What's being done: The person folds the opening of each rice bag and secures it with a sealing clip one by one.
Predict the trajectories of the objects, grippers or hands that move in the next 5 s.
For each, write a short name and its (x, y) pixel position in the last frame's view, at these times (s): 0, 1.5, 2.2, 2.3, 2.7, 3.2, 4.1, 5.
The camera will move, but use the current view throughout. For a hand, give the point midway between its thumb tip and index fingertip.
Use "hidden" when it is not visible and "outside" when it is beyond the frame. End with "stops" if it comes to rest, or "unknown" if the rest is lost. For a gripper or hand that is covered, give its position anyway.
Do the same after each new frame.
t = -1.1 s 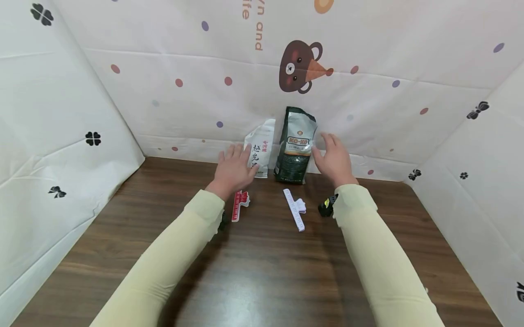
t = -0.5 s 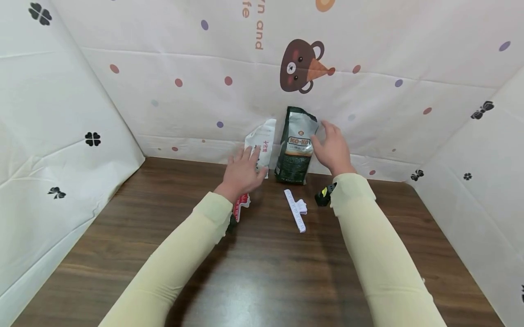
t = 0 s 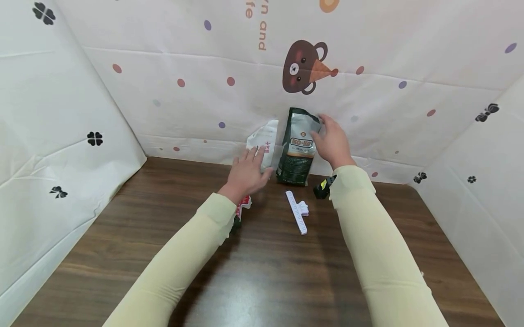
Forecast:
green and silver KO-KO rice bag: (298, 147) (297, 148) (299, 152) (299, 152) (300, 154) (299, 155) (296, 150) (275, 184)
right hand: (319, 121) (318, 127) (319, 131) (318, 132) (317, 137) (318, 138) (316, 122) (296, 156)

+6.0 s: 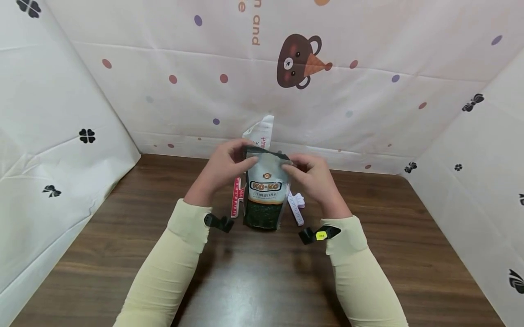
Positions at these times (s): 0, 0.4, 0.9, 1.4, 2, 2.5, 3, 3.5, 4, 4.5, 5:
left hand: (258, 154) (267, 152) (275, 156) (274, 155) (268, 156) (269, 162) (270, 155) (273, 155) (270, 155) (266, 153) (266, 159)
right hand: (283, 164) (283, 167) (281, 166) (283, 164) (287, 167) (285, 168) (274, 156) (270, 155) (277, 163) (284, 167) (286, 168)

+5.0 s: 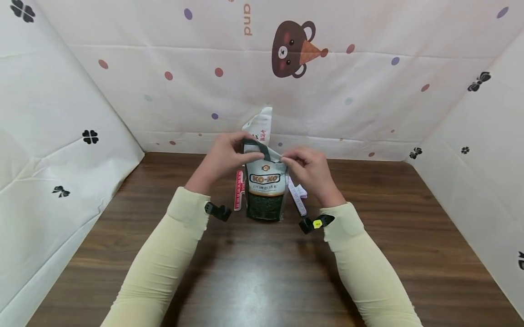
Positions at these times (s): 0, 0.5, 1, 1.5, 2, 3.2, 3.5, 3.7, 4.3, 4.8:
right hand: (284, 159) (283, 156) (286, 157) (297, 161) (303, 171) (303, 185) stops

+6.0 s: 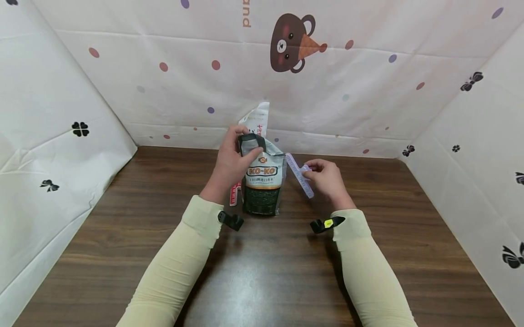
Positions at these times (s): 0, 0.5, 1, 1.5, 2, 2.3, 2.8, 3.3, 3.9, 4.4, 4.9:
lavender sealing clip: (300, 174) (298, 167) (298, 161) (298, 155) (293, 151) (289, 153) (286, 158) (280, 156) (275, 152) (269, 148) (267, 147)
right hand: (307, 169) (306, 163) (309, 158) (310, 153) (306, 148) (303, 148) (297, 152) (291, 149) (285, 144) (280, 140) (277, 138)

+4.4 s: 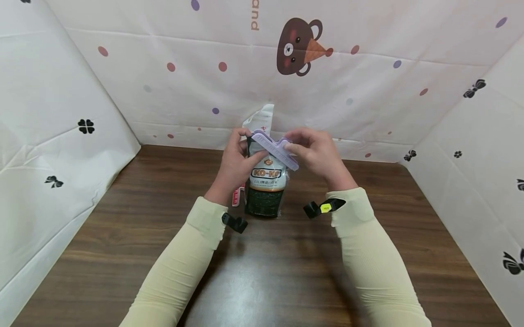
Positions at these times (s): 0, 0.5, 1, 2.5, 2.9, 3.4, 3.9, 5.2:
green and silver KO-KO rice bag: (266, 177) (266, 177) (266, 175) (266, 175) (266, 174) (275, 172) (295, 159) (311, 139)
lavender sealing clip: (276, 150) (274, 148) (275, 147) (323, 110) stops
left hand: (262, 145) (261, 144) (264, 148) (252, 176) (253, 176) (262, 170) (282, 156) (303, 134)
right hand: (285, 141) (283, 140) (283, 138) (278, 180) (278, 180) (287, 177) (308, 161) (324, 139)

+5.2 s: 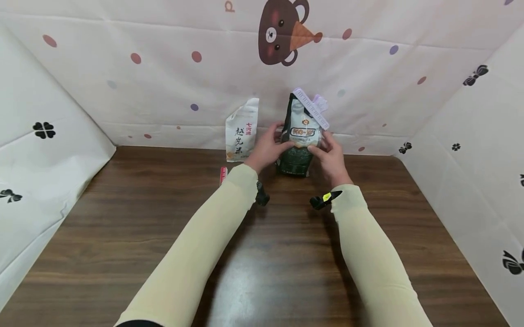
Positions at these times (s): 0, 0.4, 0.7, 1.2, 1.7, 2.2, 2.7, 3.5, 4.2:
left hand: (292, 131) (291, 129) (291, 130) (287, 132) (283, 135) (275, 137) (268, 136) (249, 133) (239, 125)
right hand: (315, 135) (314, 136) (313, 138) (318, 142) (320, 146) (319, 148) (306, 146) (277, 137) (264, 132)

